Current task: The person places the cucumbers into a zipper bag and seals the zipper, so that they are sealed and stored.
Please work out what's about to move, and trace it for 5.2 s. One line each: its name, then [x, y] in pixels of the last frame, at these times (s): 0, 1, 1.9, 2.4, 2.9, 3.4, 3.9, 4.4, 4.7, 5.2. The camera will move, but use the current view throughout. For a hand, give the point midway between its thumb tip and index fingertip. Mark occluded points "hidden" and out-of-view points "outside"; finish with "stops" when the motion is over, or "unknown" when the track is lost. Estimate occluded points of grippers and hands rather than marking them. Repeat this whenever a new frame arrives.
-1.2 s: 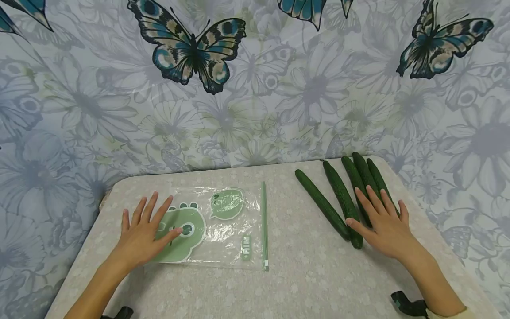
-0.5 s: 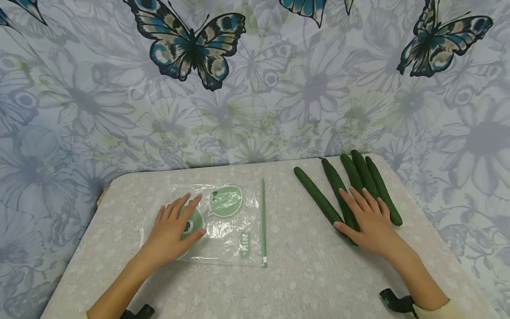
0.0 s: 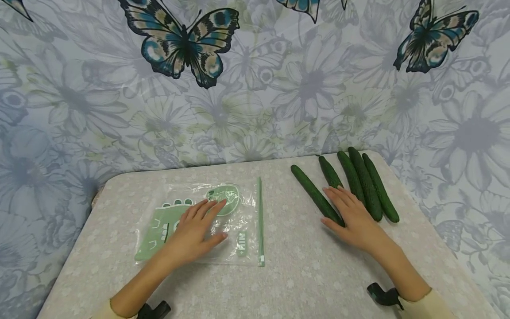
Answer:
clear zipper bag with green dinosaur print: [203, 222] [203, 222] [204, 222] [203, 222] [202, 222] [203, 219] [205, 214] [206, 212] [207, 210] [214, 203]
left hand: [220, 217] [253, 225] [253, 232] [249, 232] [246, 234] [237, 234] [234, 222] [237, 233] [236, 232] [234, 220]
right hand: [317, 204] [303, 211] [268, 232] [261, 228] [254, 225] [257, 225] [257, 225] [255, 227] stops

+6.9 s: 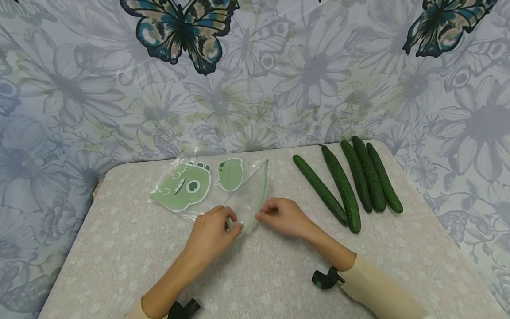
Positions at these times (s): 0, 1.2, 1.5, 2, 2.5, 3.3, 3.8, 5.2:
straight green cucumber: [320, 189] [320, 189] [322, 189] [323, 188] [327, 174] [333, 173] [330, 174] [304, 182]
left hand: [231, 225] [235, 216] stops
right hand: [254, 217] [326, 201] [327, 203] [328, 199] [337, 181] [343, 178] [346, 181] [322, 185]

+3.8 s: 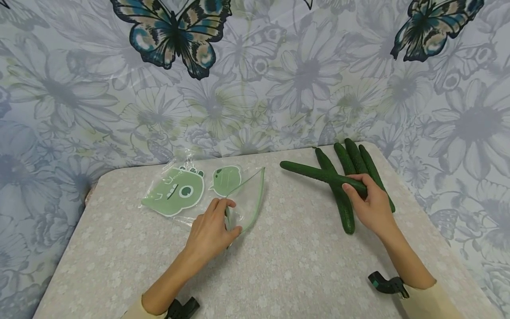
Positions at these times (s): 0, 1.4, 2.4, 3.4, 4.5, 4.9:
clear zipper bag with green dinosaur print: [206, 197] [206, 198] [202, 206] stops
straight green cucumber: [324, 175] [298, 184] [261, 184] [247, 184] [249, 186] [243, 184]
left hand: [231, 217] [234, 219] [239, 223] [240, 224] [243, 227] [246, 228]
right hand: [339, 182] [316, 187] [278, 184] [263, 184] [268, 192] [259, 189]

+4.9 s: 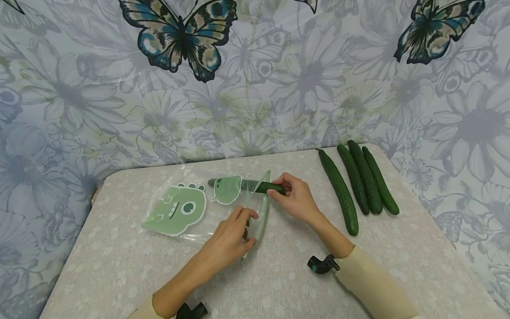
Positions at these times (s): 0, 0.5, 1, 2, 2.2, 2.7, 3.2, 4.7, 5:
straight green cucumber: [247, 185] [243, 185] [239, 188] [227, 183] stops
long curved green cucumber with stem: [342, 191] [342, 191] [342, 191] [342, 191] [342, 191] [342, 191] [342, 191] [346, 187] [352, 182]
right hand: [263, 190] [261, 190] [263, 196] [251, 187] [251, 188] [262, 193] [307, 201] [349, 211] [361, 202]

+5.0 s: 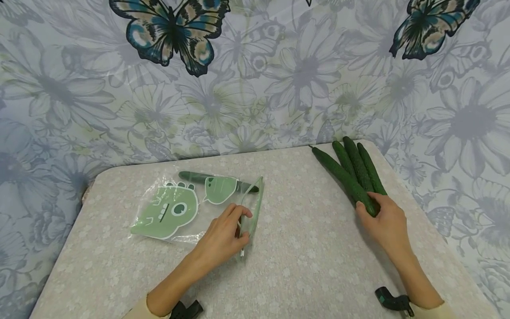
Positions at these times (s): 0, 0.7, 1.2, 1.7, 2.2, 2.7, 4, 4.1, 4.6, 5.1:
long curved green cucumber with stem: [347, 179] [351, 174] [355, 175] [350, 174] [340, 183] [333, 194] [292, 198] [290, 198] [278, 195] [264, 193]
left hand: [242, 225] [240, 226] [238, 228] [231, 226] [232, 224] [234, 223] stops
right hand: [356, 198] [367, 189] [375, 188] [372, 189] [366, 197] [367, 206] [324, 199] [321, 198] [310, 194] [294, 191]

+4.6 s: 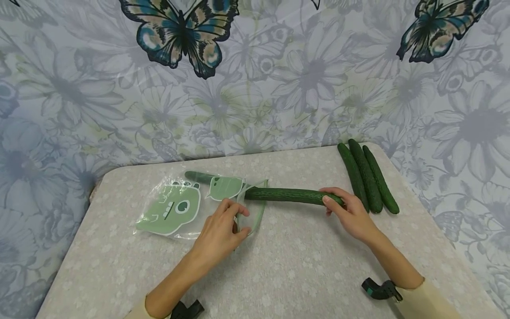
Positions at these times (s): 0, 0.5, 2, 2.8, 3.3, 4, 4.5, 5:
long curved green cucumber with stem: [285, 194] [272, 193] [238, 186] [232, 189] [227, 187] [217, 185] [207, 184] [206, 187]
right hand: [316, 195] [300, 192] [261, 185] [261, 202] [253, 197] [246, 190] [244, 191] [241, 196]

